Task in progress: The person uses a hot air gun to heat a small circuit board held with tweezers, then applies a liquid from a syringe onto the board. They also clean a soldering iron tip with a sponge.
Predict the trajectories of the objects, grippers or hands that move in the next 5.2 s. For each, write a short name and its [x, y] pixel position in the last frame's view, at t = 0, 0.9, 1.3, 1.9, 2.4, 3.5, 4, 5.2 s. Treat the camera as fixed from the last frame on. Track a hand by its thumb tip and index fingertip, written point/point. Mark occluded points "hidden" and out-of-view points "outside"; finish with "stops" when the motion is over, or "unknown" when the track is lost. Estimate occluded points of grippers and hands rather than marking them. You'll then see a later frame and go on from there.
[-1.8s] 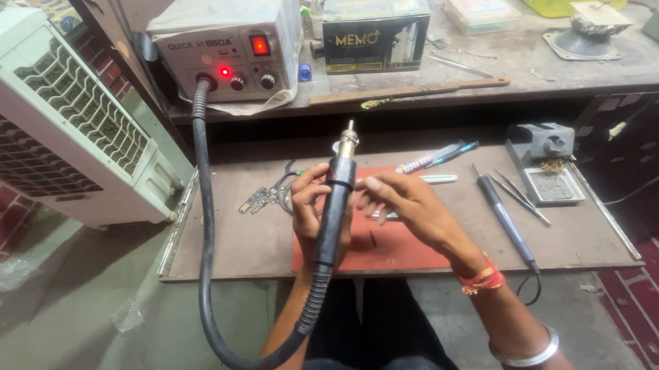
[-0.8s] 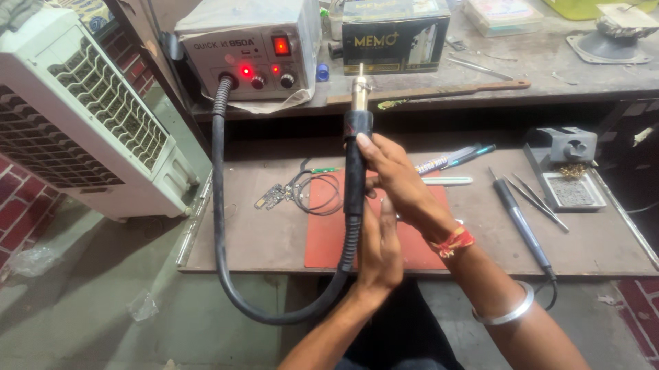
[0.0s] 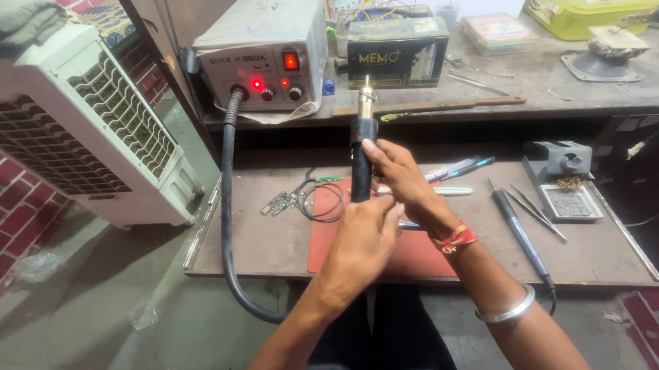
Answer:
black hot air gun with hose: [362, 164] [355, 161] [351, 155] [337, 137] [330, 128] [336, 130] [326, 123] [227, 49]
left hand: [401, 205]/[400, 211] [344, 161]/[336, 157] [342, 153]/[335, 149] [296, 96]/[292, 86] [277, 100]/[282, 62] [304, 102]/[286, 69] [296, 100]/[295, 98] [228, 79]/[220, 45]
right hand: [366, 144]/[362, 162] [357, 140]/[347, 152] [351, 133]/[345, 149] [337, 113]/[335, 133] [330, 104]/[332, 124] [335, 106]/[330, 125] [327, 97]/[321, 117] [244, 75]/[243, 43]

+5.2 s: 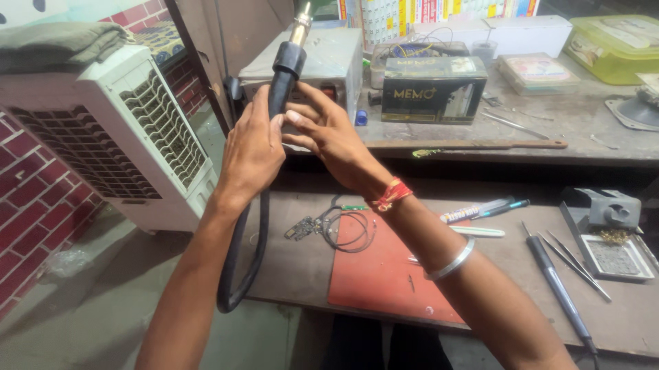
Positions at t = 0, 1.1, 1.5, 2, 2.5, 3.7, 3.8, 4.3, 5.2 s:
black hot air gun with hose: [280, 90] [240, 77] [241, 78] [240, 81] [240, 86] [236, 87] [237, 85] stops
left hand: [277, 118]/[274, 87] [240, 94]/[228, 79] [239, 95]/[227, 79] [240, 96]/[231, 80] [244, 106]/[232, 85] [231, 104]/[226, 80] [232, 102]/[228, 75] [237, 99]/[233, 75] [236, 104]/[232, 80]
right hand: [294, 115]/[294, 84] [242, 131]/[243, 93] [233, 143]/[240, 94] [234, 144]/[239, 98] [232, 148]/[242, 107] [211, 157]/[233, 111] [211, 156]/[236, 110] [214, 154]/[241, 107] [216, 156]/[237, 112]

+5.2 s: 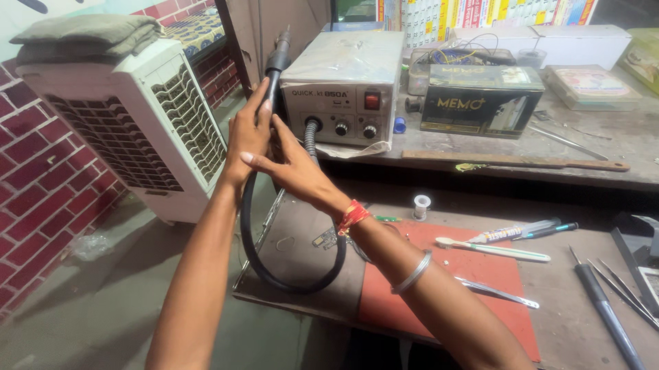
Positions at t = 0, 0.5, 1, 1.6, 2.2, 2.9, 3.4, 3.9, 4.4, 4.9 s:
black hot air gun with hose: [271, 84] [269, 91] [270, 91] [270, 101] stops
left hand: [267, 103]/[264, 78] [265, 110]/[260, 87] [285, 126]/[279, 104] [348, 163]/[335, 124] [374, 173]/[370, 138] [427, 180]/[427, 172] [457, 182]/[448, 161] [476, 190]/[460, 163] [469, 177]/[462, 162] [464, 177]/[458, 166]
right hand: [248, 160]/[269, 112] [245, 169]/[273, 121] [272, 147]/[290, 110] [353, 135]/[343, 138] [382, 147]/[377, 148] [431, 172]/[430, 174] [467, 174]/[468, 172] [506, 159]/[503, 150] [506, 162]/[506, 149] [504, 167]/[500, 153]

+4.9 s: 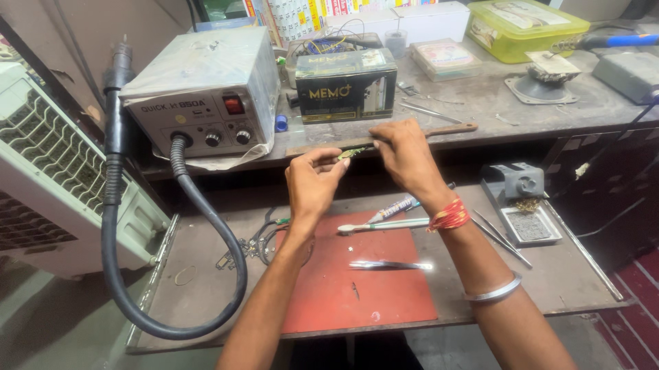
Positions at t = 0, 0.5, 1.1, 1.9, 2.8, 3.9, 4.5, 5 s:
small green circuit board: [350, 153] [354, 152] [353, 155] [355, 168] [366, 186] [374, 187] [376, 198] [375, 198]
left hand: [345, 161]/[338, 150] [347, 159]/[340, 151] [347, 163]/[341, 154] [342, 181]/[338, 166] [359, 199]/[354, 186] [362, 193]/[363, 185] [362, 203]/[366, 196] [361, 204]/[365, 197]
right hand: [378, 143]/[372, 131] [377, 143]/[370, 134] [376, 145]/[369, 135] [385, 146]/[378, 138] [379, 179]/[377, 170] [389, 174]/[386, 170] [392, 178]/[386, 181] [393, 186]/[387, 188]

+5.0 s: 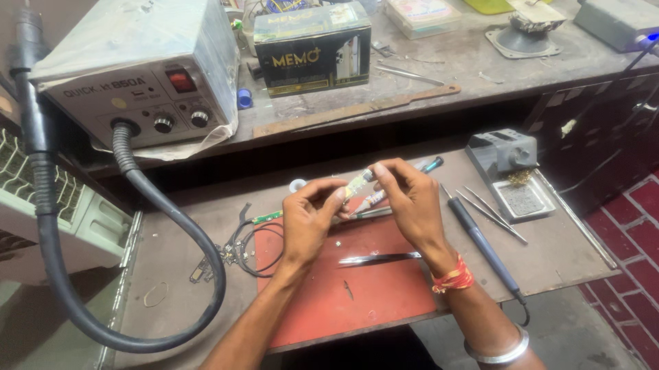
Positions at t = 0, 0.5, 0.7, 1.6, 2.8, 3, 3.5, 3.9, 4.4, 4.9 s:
small green circuit board: [357, 183] [359, 182] [359, 183] [360, 183] [338, 174] [329, 174] [313, 167] stops
plastic syringe with blue label: [378, 196] [378, 196] [378, 196] [378, 196] [384, 189] [388, 183] [388, 176] [382, 177] [400, 181] [422, 153]
left hand: [343, 192]/[346, 183] [345, 193]/[347, 183] [343, 192]/[346, 183] [348, 193]/[351, 184] [330, 187]/[331, 174] [321, 186]/[322, 173] [306, 179]/[305, 168] stops
right hand: [378, 169]/[370, 170] [375, 173]/[370, 176] [375, 174]/[370, 177] [376, 173]/[373, 171] [386, 198]/[372, 187] [385, 191]/[371, 179] [386, 185]/[381, 161] [397, 182]/[384, 182] [415, 176]/[383, 160] [425, 150]/[398, 152]

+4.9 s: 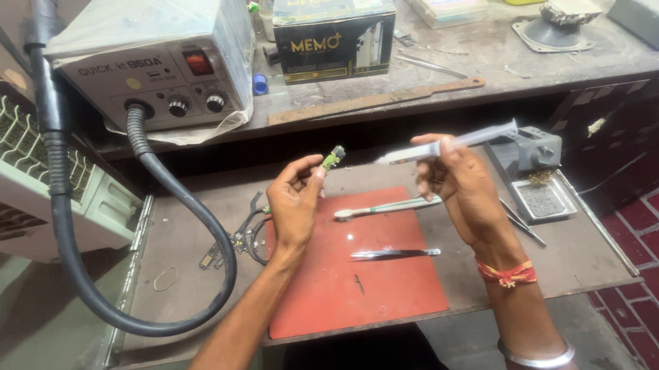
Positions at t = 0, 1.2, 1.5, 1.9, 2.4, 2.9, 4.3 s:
small green circuit board: [332, 159] [353, 171] [355, 173] [351, 172] [351, 173] [355, 175] [361, 179]
left hand: [323, 171]/[321, 157] [341, 182]/[343, 169] [344, 183]/[345, 173] [343, 183]/[343, 171] [345, 186]/[345, 171] [346, 189]/[346, 175] [353, 193]/[354, 177]
right hand: [447, 142]/[417, 144] [551, 121]/[455, 153] [555, 132]/[457, 162] [553, 137]/[460, 167] [539, 133]/[460, 167] [540, 133]/[460, 167] [539, 141]/[459, 175]

